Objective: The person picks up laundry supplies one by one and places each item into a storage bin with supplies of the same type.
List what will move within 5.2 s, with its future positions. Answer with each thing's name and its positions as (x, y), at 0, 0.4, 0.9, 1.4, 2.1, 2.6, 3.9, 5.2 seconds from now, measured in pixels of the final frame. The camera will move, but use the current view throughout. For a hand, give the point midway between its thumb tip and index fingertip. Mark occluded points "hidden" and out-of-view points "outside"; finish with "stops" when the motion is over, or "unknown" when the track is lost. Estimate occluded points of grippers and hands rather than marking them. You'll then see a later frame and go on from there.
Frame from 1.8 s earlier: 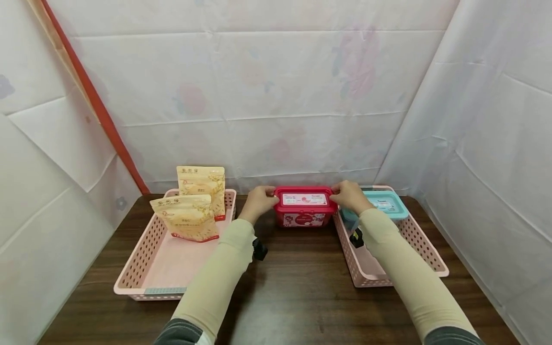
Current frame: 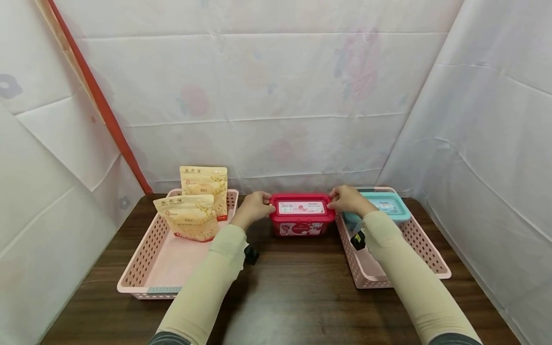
red laundry pod box: (302, 213) (298, 220) (295, 228) (291, 236) (292, 239) (292, 243) stops
left hand: (265, 204) (261, 211) (256, 219) (252, 228) (251, 230) (251, 234) (251, 238) (252, 239)
right hand: (321, 203) (319, 209) (316, 217) (315, 225) (315, 228) (317, 233) stops

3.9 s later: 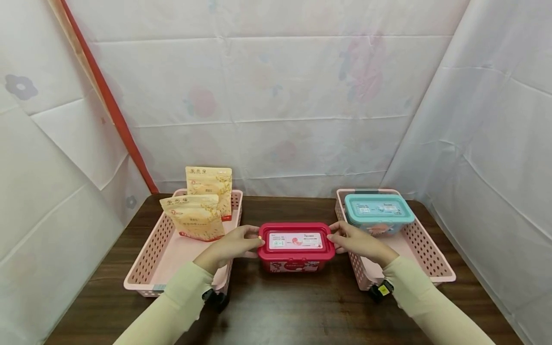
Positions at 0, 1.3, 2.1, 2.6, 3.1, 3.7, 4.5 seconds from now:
red laundry pod box: (296, 245) (296, 246) (296, 246) (297, 243) (295, 232) (298, 227) (313, 223)
left hand: (255, 238) (256, 239) (257, 239) (256, 235) (253, 224) (254, 217) (267, 213)
right hand: (320, 234) (321, 234) (321, 234) (323, 232) (324, 224) (328, 218) (342, 215)

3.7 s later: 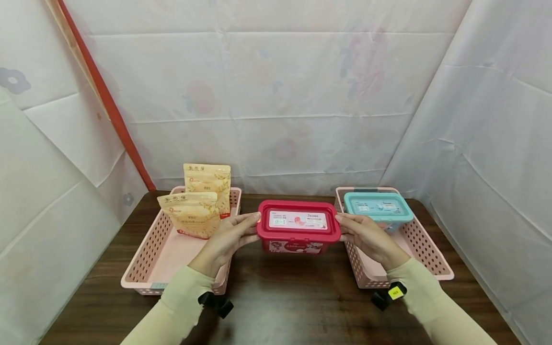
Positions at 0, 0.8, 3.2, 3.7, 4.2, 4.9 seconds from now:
red laundry pod box: (298, 225) (312, 222) (404, 227) (407, 232) (404, 237) (399, 242)
left hand: (253, 216) (267, 212) (357, 220) (361, 225) (361, 231) (358, 237)
right hand: (328, 216) (342, 214) unknown

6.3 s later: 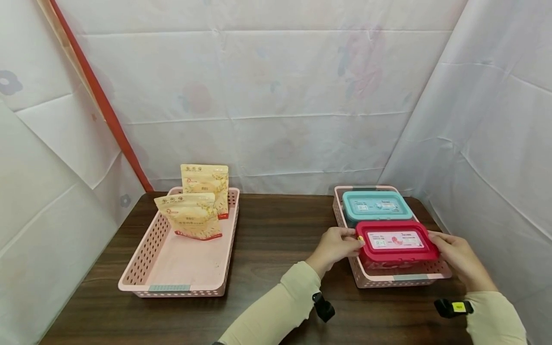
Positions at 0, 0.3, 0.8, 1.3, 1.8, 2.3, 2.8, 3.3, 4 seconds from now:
left hand: (355, 240) (355, 239) (354, 237) (353, 236) (353, 238) (355, 238) (351, 236) (335, 226) (301, 210)
right hand: (425, 233) (424, 234) (423, 234) (422, 233) (422, 234) (423, 233) (420, 227) (411, 220) (377, 211)

